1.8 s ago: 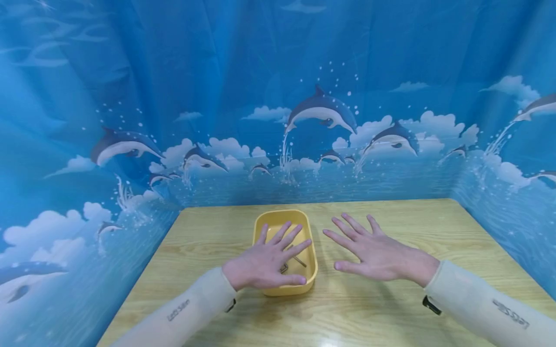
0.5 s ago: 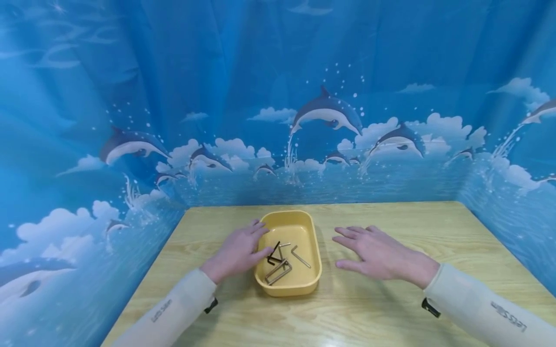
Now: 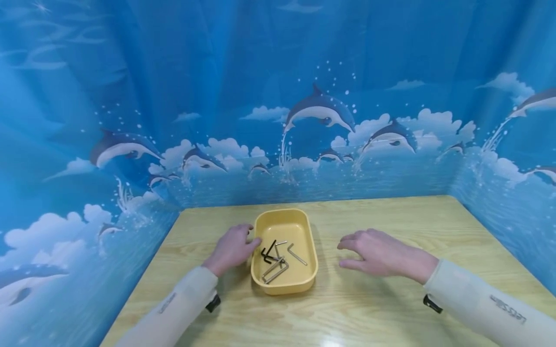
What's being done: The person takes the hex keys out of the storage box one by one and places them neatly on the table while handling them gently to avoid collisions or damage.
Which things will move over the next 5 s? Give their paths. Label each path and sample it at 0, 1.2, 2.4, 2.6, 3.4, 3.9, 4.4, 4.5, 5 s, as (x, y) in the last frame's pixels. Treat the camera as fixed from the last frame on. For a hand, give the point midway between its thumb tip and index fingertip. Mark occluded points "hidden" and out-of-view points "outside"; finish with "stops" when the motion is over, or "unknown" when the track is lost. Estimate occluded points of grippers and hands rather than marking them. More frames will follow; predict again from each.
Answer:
silver hex key: (274, 267) (274, 267) (274, 267) (274, 267) (274, 267) (274, 267) (271, 263) (272, 262) (288, 246)
right hand: (337, 257) (333, 257) (282, 237) (278, 239) (280, 255) (281, 253) (284, 255) (285, 252) (291, 242)

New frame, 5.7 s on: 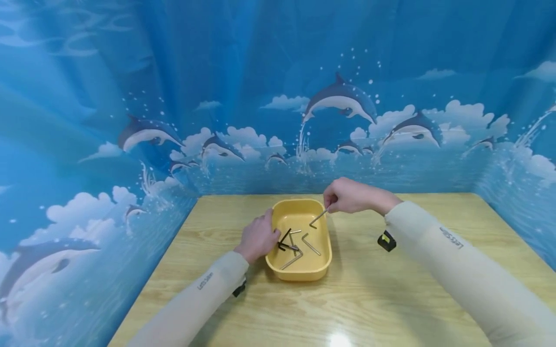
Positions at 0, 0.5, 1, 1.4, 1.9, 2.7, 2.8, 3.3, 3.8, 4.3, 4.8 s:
silver hex key: (319, 217) (348, 219) (348, 219) (346, 229) (342, 235) (339, 234) (339, 234) (343, 239) (340, 237) stops
right hand: (328, 213) (355, 214) (355, 216) (357, 231) (357, 240) (348, 238) (346, 237) (344, 236) stops

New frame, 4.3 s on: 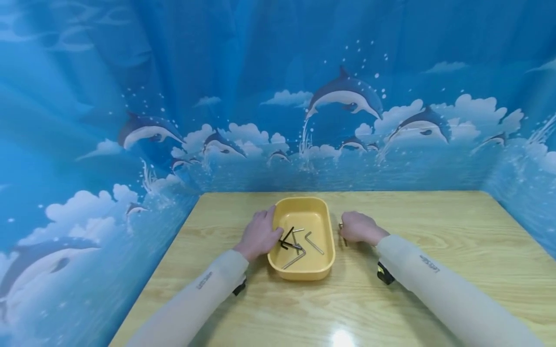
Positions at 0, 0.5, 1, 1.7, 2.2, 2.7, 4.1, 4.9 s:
right hand: (344, 234) (344, 234) (344, 233) (342, 234) (342, 234) (342, 234) (303, 226) (309, 242)

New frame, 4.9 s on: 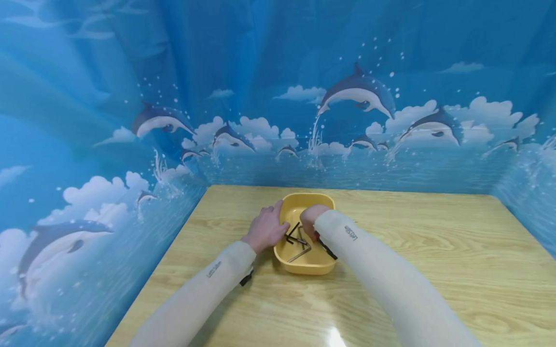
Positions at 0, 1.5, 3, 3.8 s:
silver hex key: hidden (326, 222) (366, 236) (363, 231)
right hand: (315, 238) (324, 214) (367, 230) (364, 229)

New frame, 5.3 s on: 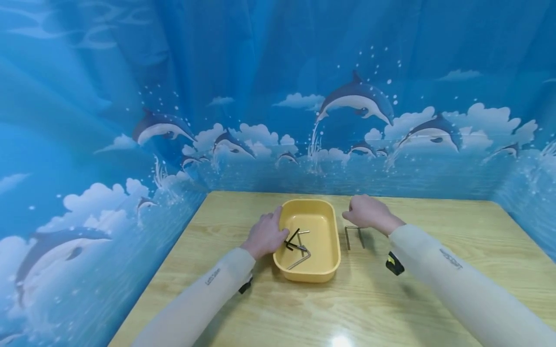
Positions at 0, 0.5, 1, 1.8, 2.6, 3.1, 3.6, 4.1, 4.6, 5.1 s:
black hex key: (295, 246) (295, 246) (295, 246) (296, 245) (304, 234) (313, 226) (334, 226) (363, 233) (375, 238) (374, 237)
right hand: (350, 218) (319, 222) (302, 234) (293, 246) (304, 238) (313, 231) (334, 230) (363, 236) (375, 240) (375, 239)

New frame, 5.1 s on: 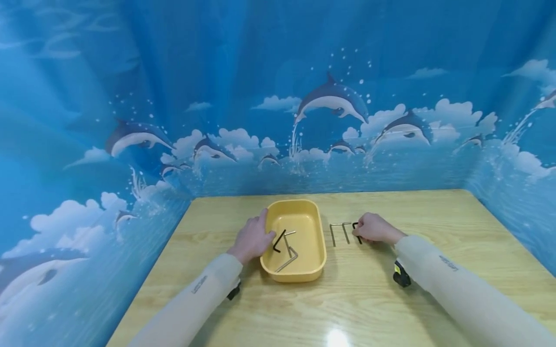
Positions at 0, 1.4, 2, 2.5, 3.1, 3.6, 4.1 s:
right hand: (358, 235) (359, 231) (358, 233) (358, 229) (328, 218) (293, 224) (279, 230)

